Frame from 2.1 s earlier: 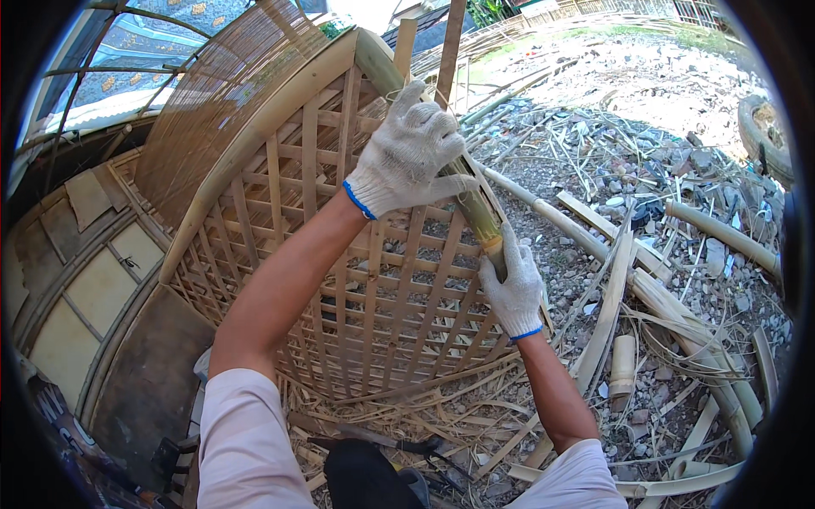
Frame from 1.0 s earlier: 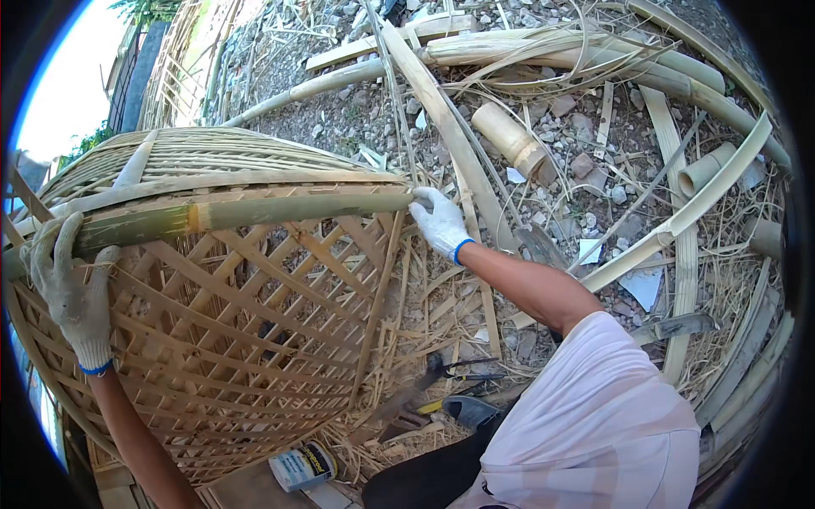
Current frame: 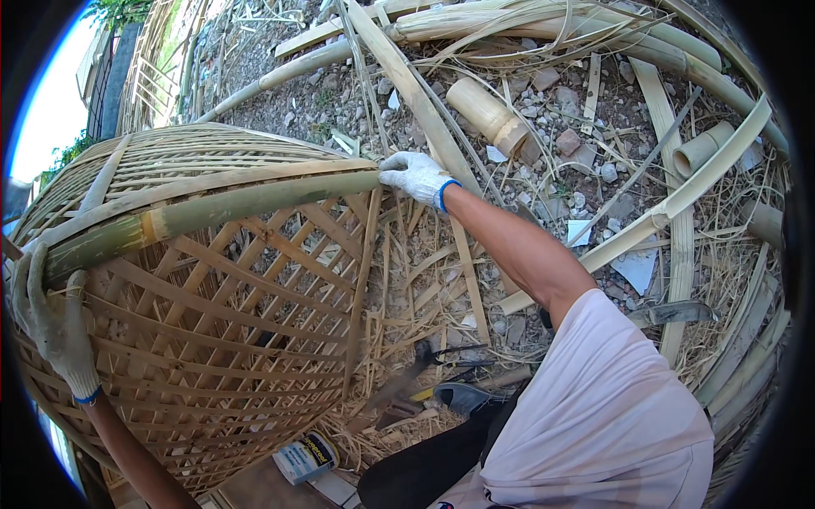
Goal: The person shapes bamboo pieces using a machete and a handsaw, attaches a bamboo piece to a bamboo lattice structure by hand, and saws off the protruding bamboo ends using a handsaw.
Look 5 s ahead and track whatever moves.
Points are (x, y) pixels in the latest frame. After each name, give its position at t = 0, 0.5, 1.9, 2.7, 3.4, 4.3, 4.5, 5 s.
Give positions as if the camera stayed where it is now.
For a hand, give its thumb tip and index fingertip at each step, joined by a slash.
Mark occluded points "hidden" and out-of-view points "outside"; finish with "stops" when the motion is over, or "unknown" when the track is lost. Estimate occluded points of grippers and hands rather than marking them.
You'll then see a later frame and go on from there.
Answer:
green split bamboo strip: (185, 218) (223, 191) (178, 219) (183, 219) (217, 204) (207, 213) (200, 208) (193, 213)
left hand: (59, 275)/(37, 242) (100, 258)/(59, 230) (64, 279)/(39, 246) (78, 275)/(48, 242) (104, 262)/(60, 233) (100, 275)/(59, 246) (92, 269)/(51, 243) (87, 271)/(52, 242)
right hand: (382, 178)/(383, 169) (401, 172)/(399, 165) (375, 178)/(376, 178) (385, 179)/(386, 178) (401, 176)/(402, 176) (390, 177)/(394, 178) stops

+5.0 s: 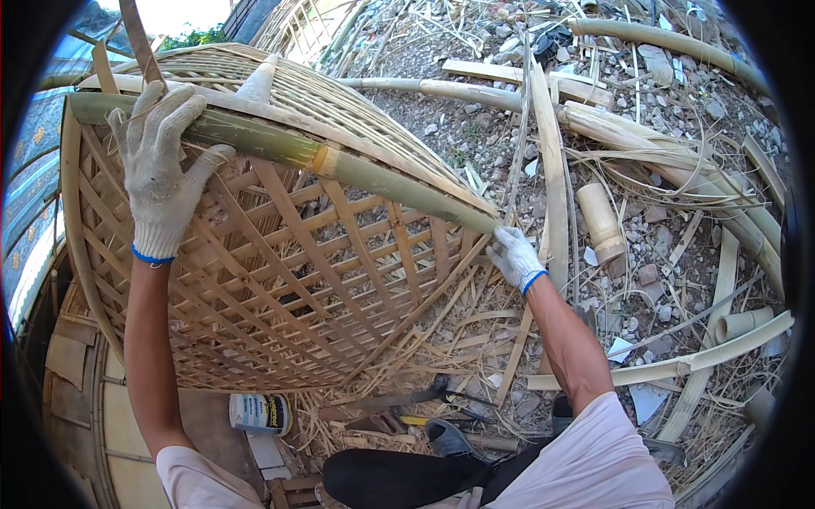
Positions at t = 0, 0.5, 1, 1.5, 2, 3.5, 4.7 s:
green split bamboo strip: (337, 164) (347, 162) (358, 158) (293, 281) (445, 413) (452, 450) hidden
handsaw with wooden handle: (373, 424) (373, 424) (373, 424) (373, 424) (373, 424) (373, 424) (304, 410)
left hand: (215, 146)/(201, 97) (217, 143)/(200, 95) (234, 142)/(212, 93) (254, 284)/(240, 286) (376, 468)/(372, 475) outside (261, 480)/(239, 468)
right hand: (497, 227)/(500, 228) (496, 224)/(498, 226) (499, 222)/(500, 222) (503, 246)/(499, 246) (495, 348)/(495, 345) (442, 405)/(445, 396) (352, 393)/(343, 371)

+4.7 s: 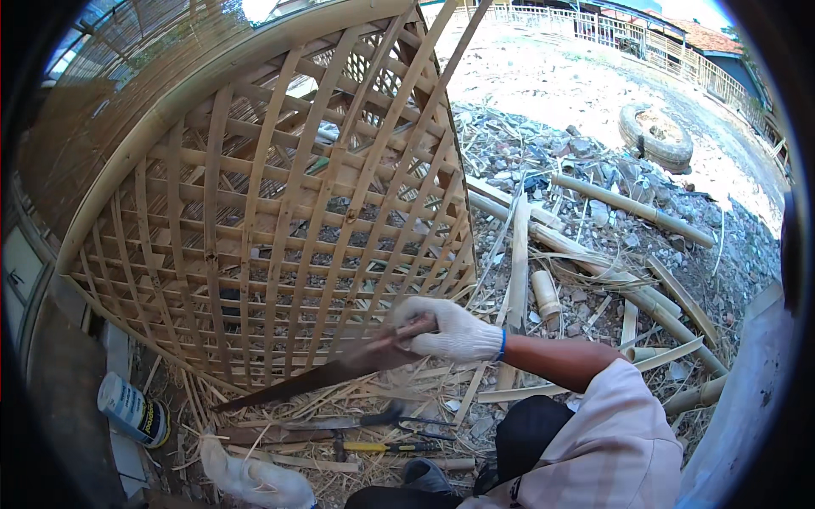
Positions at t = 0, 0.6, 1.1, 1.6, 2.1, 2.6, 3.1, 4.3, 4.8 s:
handsaw with wooden handle: (337, 370) (534, 102) (442, 90) (437, 84) (444, 85) (419, 59) (441, 97) (457, 133) (415, 75)
left hand: (251, 461)/(206, 443) (417, 62)/(390, 59) (402, 45)/(384, 63) (403, 42)/(383, 64) (406, 47)/(383, 67) (400, 47)/(381, 64) (405, 46)/(381, 63) (406, 49)/(390, 68) (398, 53)/(388, 71)
right hand: (411, 347)/(400, 330) (539, 188)/(537, 186) (459, 162)/(469, 150) (479, 160)/(481, 150) (484, 147)/(484, 140) (470, 133)/(471, 128) (481, 159)/(479, 154) (485, 176)/(479, 176) (464, 150)/(466, 151)

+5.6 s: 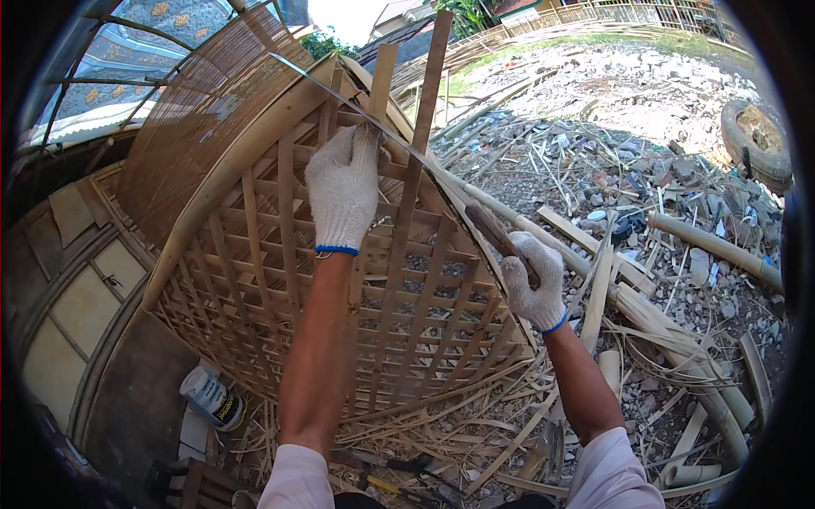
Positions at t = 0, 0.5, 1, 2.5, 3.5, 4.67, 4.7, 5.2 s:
handsaw with wooden handle: (436, 176) (425, 173) (391, 141) (553, 186) (465, 202) (422, 181) (409, 169) (441, 196)
left hand: (368, 128)/(371, 148) (362, 128)/(368, 150) (364, 132)/(369, 151) (370, 131)/(377, 137) (411, 179)/(405, 190) (403, 176)/(398, 198) stops
right hand: (502, 263)/(504, 257) (482, 255)/(487, 253) (463, 226)/(467, 225) (602, 328)/(575, 311) (527, 286)/(523, 275) (516, 265)/(519, 259) (507, 253)/(512, 247) (516, 273)/(519, 265)

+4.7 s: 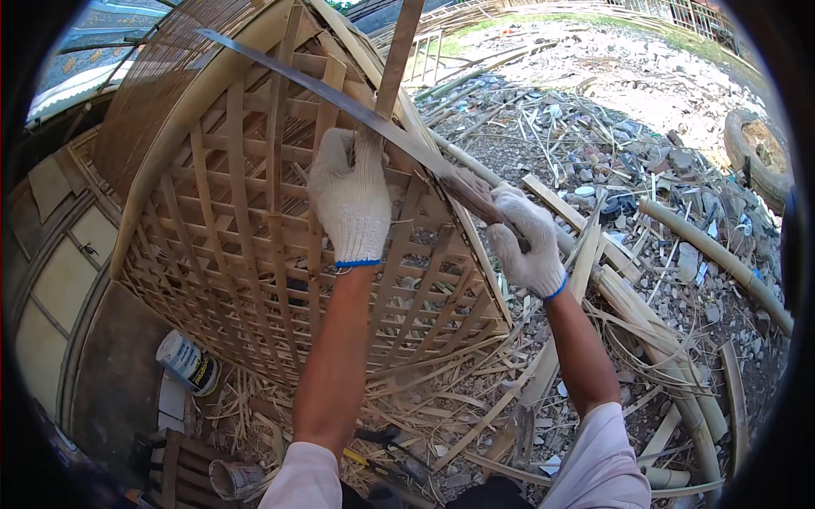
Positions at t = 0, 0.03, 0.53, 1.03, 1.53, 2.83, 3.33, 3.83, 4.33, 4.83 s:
handsaw with wooden handle: (395, 135) (381, 121) (416, 153) (413, 149) (386, 134) (360, 118) (635, 202) (626, 271) (583, 309) (534, 360)
long flat bamboo slat end: (400, 48) (400, 48) (400, 48) (400, 48) (400, 48) (400, 48) (403, 16) outside (354, 146) (236, 231)
left hand: (371, 128)/(366, 153) (372, 127)/(367, 153) (368, 132)/(364, 153) (369, 130)/(365, 154) (367, 132)/(364, 155) (369, 134)/(367, 153) (384, 67)/(354, 37) outside/(472, 10) (315, 123)/(349, 101) (175, 240)/(248, 237)
right hand: (496, 238)/(500, 231) (487, 223)/(493, 217) (496, 247)/(500, 238) (494, 243)/(497, 231) (483, 233)/(487, 225) (461, 218)/(473, 213) (638, 334)/(610, 328) (623, 391)/(602, 383) (602, 402)/(581, 406) (574, 435)/(559, 443)

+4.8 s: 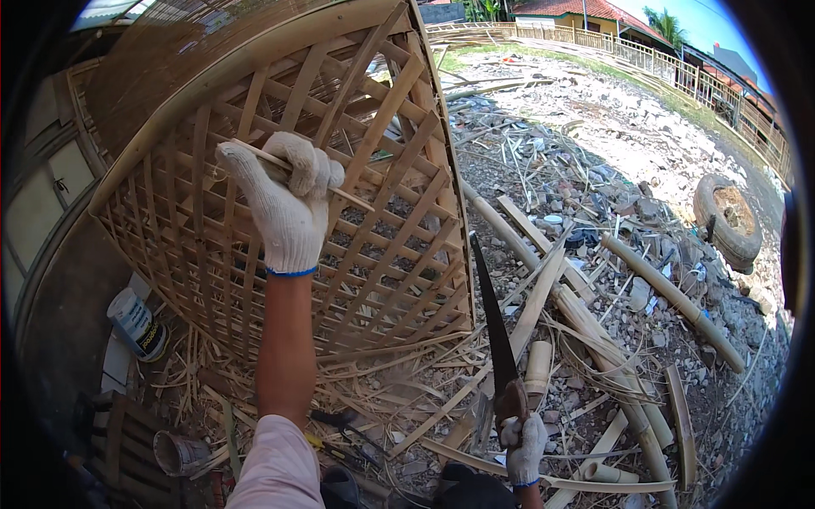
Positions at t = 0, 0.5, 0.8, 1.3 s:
green split bamboo strip: (230, 436) (230, 436) (230, 436) (177, 453)
handsaw with wooden handle: (500, 350) (511, 370) (495, 394) hidden
left hand: (217, 167)/(298, 182) (312, 449)/(305, 447) (300, 468)/(295, 467) (253, 477)/(239, 475)
right hand: (536, 419)/(520, 428) (495, 424)/(500, 418) (463, 444)/(478, 430) (349, 453)/(352, 437)

